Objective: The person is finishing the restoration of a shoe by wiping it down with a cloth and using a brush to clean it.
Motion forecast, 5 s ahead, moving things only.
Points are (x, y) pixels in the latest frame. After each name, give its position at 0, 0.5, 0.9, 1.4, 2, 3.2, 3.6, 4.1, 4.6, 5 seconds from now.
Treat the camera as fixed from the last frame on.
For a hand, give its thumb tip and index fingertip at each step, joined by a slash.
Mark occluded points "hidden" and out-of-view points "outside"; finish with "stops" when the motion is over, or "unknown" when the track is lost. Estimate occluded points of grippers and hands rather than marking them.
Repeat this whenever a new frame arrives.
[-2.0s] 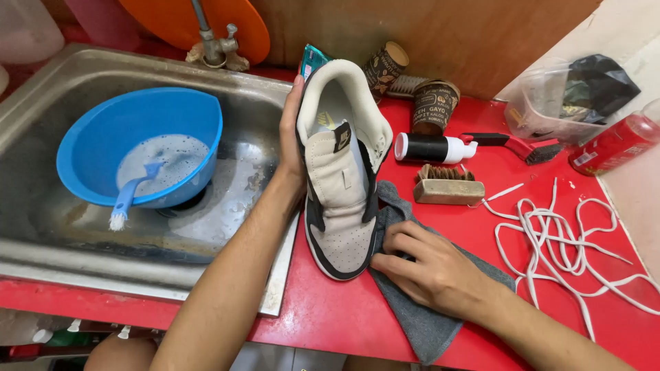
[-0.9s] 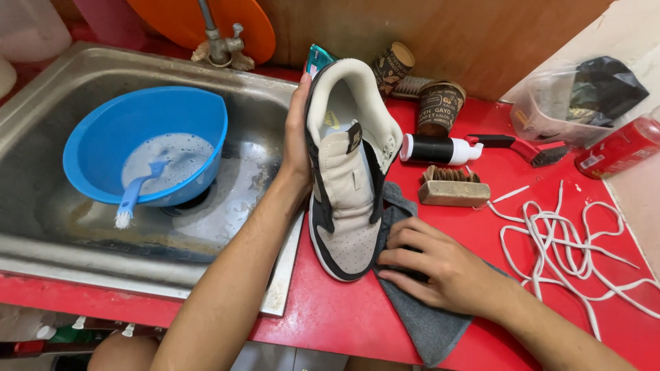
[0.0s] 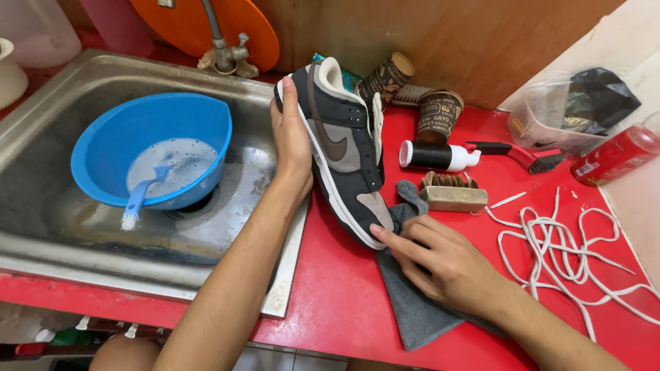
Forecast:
grey and black sneaker: (338, 155) (347, 154) (358, 152) (350, 159) (351, 162) (377, 169) (373, 172) (365, 168) (352, 159) (351, 158)
grey cloth: (425, 278) (423, 278) (423, 279) (433, 273) (433, 275) (430, 298) (430, 300) (430, 298) (432, 292) (432, 291)
left hand: (283, 82)/(288, 81) (291, 80)/(284, 82) (313, 84)/(298, 78) (294, 82)/(326, 69) (294, 77)/(332, 67) (297, 76)/(341, 44) (276, 76)/(330, 46) (265, 73)/(319, 42) (260, 74)/(308, 53) (262, 77)/(307, 56)
right hand: (396, 254)/(375, 229) (392, 255)/(394, 241) (390, 253)/(398, 248) (381, 273)/(382, 262) (379, 272)/(382, 263) (431, 262)/(468, 261) (428, 265)/(463, 263) (431, 257)/(463, 254) (427, 242)/(467, 211) (429, 240)/(473, 203)

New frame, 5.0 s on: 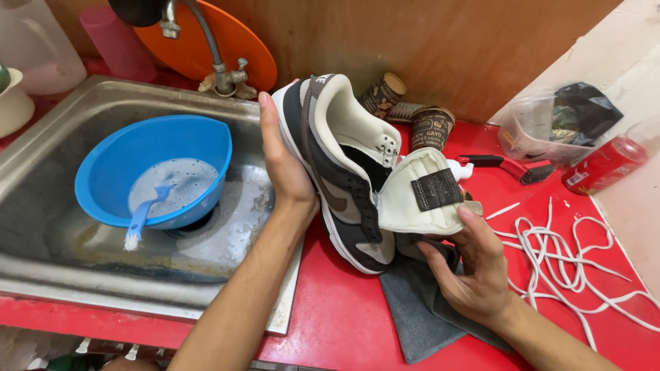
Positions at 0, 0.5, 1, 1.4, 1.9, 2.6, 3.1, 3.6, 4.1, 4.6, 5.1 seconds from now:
grey and black sneaker: (345, 173) (338, 169) (342, 166) (348, 166) (369, 162) (337, 166) (336, 170) (338, 172) (335, 172) (330, 178) (332, 178)
grey cloth: (429, 301) (426, 291) (424, 290) (423, 292) (424, 297) (427, 288) stops
left hand: (258, 99)/(301, 78) (255, 100)/(293, 85) (268, 99)/(258, 110) (279, 105)/(269, 102) (321, 112)/(289, 95) (271, 106)/(274, 95) (263, 110)/(285, 102) (265, 111)/(288, 105) (263, 112)/(290, 110) (266, 115)/(284, 114) (266, 118)/(278, 117)
right hand: (425, 250)/(464, 213) (401, 259)/(407, 245) (404, 255)/(395, 250) (396, 262)/(399, 255) (395, 255)/(404, 249) (393, 262)/(398, 260) (389, 267)/(388, 257) (389, 270)/(389, 261) (389, 267)/(391, 262) (393, 257)/(396, 253) (390, 261)/(390, 256)

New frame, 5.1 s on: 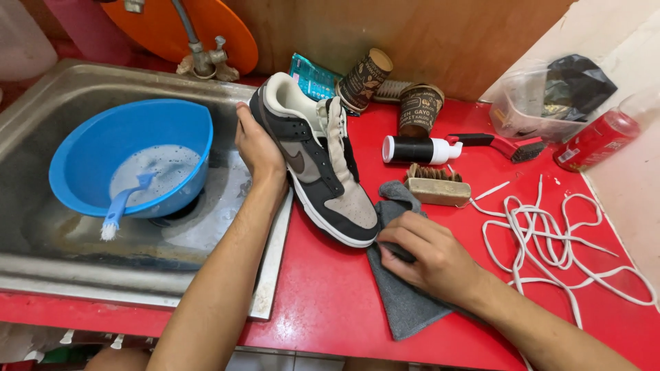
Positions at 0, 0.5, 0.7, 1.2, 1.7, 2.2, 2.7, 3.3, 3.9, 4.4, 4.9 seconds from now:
grey and black sneaker: (318, 163) (321, 159) (324, 157) (324, 156) (325, 158) (329, 156) (331, 165) (327, 172) stops
left hand: (245, 101)/(259, 100) (243, 99)/(253, 109) (243, 99)/(254, 109) (244, 97)/(251, 110) (244, 101)/(253, 111) (261, 94)/(246, 72) (372, 166)/(371, 133) (374, 146)/(365, 144) (378, 150)/(362, 148) (384, 154)/(365, 147) (376, 160)/(367, 161)
right hand: (376, 245)/(376, 240) (376, 244)/(374, 241) (385, 238)/(388, 233) (381, 240)/(388, 238) (383, 241)/(388, 236) (382, 241)/(387, 235) (383, 239)/(388, 235) (380, 247)/(381, 243) (382, 246)/(382, 242) (368, 259)/(369, 253) (389, 236)/(388, 229)

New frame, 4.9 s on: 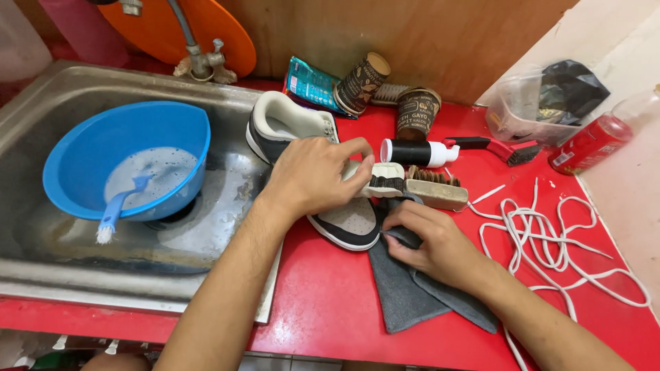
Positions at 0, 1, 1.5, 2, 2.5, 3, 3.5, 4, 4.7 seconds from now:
right hand: (384, 236)/(383, 230) (377, 247)/(375, 241) (373, 251)/(372, 247) (384, 235)/(387, 227) (374, 251)/(375, 248) (380, 240)/(382, 234) (377, 249)/(378, 244) (378, 244)/(379, 238) (379, 242)/(381, 237)

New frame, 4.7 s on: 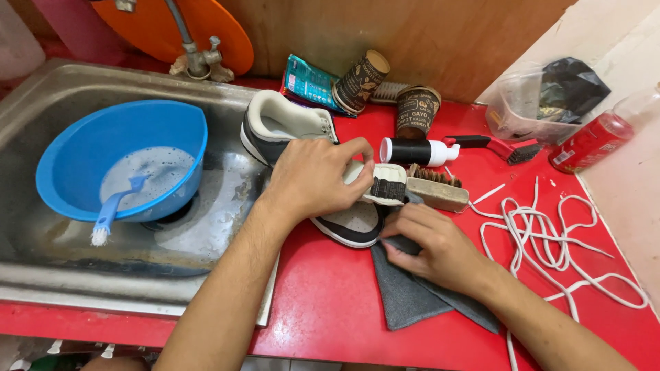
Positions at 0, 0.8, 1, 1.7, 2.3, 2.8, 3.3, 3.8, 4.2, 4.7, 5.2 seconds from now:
grey and black sneaker: (316, 170) (316, 170) (316, 170) (317, 171) (317, 171) (317, 171) (318, 171) (317, 170) (319, 175) (329, 174) (339, 178)
left hand: (369, 166)/(360, 162) (369, 167)/(360, 162) (368, 168)/(360, 162) (369, 167)/(360, 161) (368, 166)/(359, 162) (369, 166)/(361, 161) (368, 166)/(360, 161) (352, 138)/(331, 152) (351, 134)/(327, 165) (365, 151)/(357, 173) (372, 158)/(362, 174)
right hand: (379, 243)/(381, 237) (379, 243)/(383, 236) (377, 247)/(381, 244) (374, 252)/(376, 250) (374, 252)/(377, 249) (383, 237)/(388, 233) (376, 252)/(378, 249) (389, 223)/(392, 216) (385, 230)/(388, 226) (394, 220)/(395, 218) (385, 237)/(381, 235)

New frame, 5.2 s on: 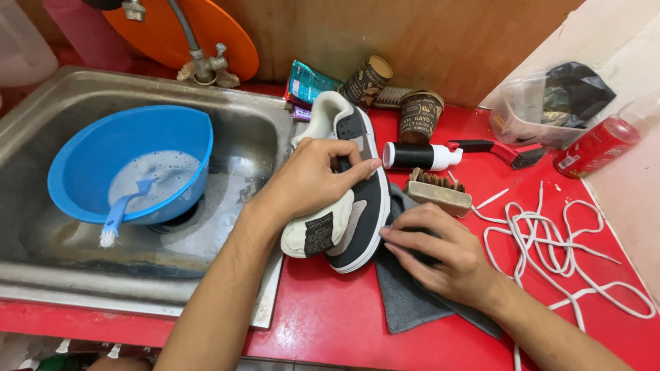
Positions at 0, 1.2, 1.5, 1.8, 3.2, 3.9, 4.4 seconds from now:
grey cloth: (423, 272) (421, 272) (417, 270) (410, 267) (416, 266) (412, 262) (421, 259)
left hand: (375, 164)/(365, 179) (362, 199)/(372, 177) (365, 213)/(377, 172) (365, 215)/(377, 169) (374, 205)/(373, 165) stops
right hand: (387, 242)/(384, 240) (391, 225)/(389, 207) (400, 212)/(397, 206) (379, 251)/(378, 242) (387, 247)/(390, 240) (379, 267)/(380, 254) (364, 280)/(363, 271)

